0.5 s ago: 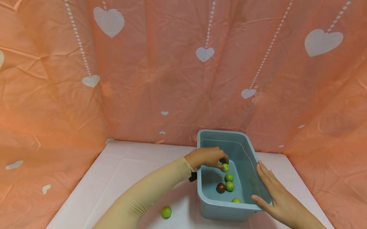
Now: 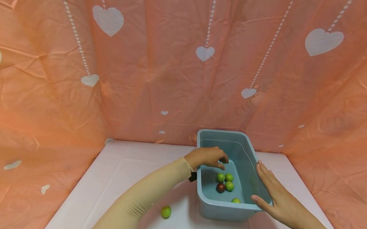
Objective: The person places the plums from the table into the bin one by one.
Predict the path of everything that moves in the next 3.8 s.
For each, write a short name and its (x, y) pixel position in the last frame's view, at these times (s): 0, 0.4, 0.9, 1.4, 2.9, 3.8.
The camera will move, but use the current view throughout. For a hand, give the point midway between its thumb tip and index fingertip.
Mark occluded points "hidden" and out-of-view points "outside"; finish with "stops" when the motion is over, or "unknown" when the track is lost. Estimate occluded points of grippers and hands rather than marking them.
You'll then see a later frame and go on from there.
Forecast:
left hand: (225, 168) (228, 162) (212, 154) (194, 153) (150, 179) (145, 191)

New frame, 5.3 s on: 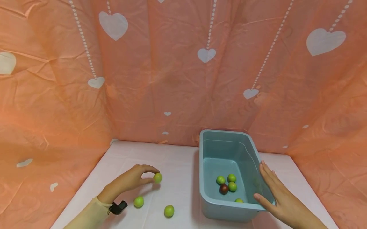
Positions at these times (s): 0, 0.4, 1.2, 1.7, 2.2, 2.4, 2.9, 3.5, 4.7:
green plum: (158, 178) (163, 170) (185, 160) (196, 156) (208, 155) (212, 155) (218, 153) (225, 153) (231, 156)
left hand: (156, 178) (160, 171) (182, 161) (193, 156) (205, 155) (209, 155) (215, 154) (222, 153) (229, 158)

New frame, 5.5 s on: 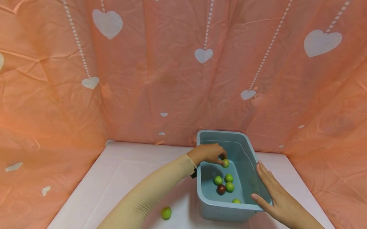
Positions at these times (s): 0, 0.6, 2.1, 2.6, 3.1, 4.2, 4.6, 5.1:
left hand: (223, 164) (228, 159) (189, 155) (170, 163) (151, 178) (137, 200) (135, 203) (133, 205)

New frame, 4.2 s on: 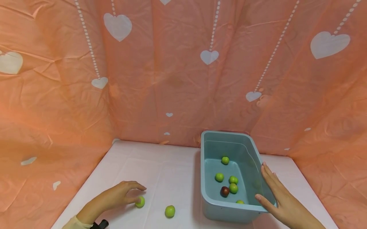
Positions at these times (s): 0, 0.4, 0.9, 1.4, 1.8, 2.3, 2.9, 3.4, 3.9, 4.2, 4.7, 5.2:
green plum: (140, 202) (140, 201) (139, 200) (139, 200) (141, 197) (148, 190) (161, 181) (168, 171) (176, 164) (182, 160) (196, 156) (210, 155)
left hand: (142, 197) (140, 201) (138, 202) (138, 201) (140, 197) (147, 190) (158, 181) (166, 172) (174, 165) (180, 161) (193, 157) (207, 156)

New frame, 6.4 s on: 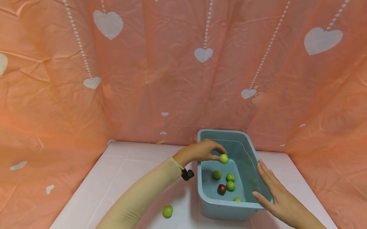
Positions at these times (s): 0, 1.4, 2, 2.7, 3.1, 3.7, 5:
green plum: (224, 158) (227, 171) stops
left hand: (223, 159) (227, 173) (227, 175) (230, 167) (220, 162) (199, 159) (169, 184)

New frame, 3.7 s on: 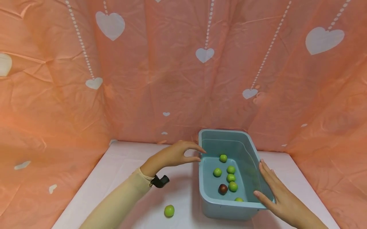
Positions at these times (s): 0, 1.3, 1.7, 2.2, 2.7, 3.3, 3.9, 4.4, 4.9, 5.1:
green plum: (169, 211) (169, 211) (169, 211) (169, 211) (169, 211) (170, 209) (169, 199) (167, 187) (170, 179) (172, 174)
left hand: (201, 158) (171, 184) (167, 194) (168, 204) (169, 209) (168, 210) (167, 199) (166, 188) (168, 179) (170, 174)

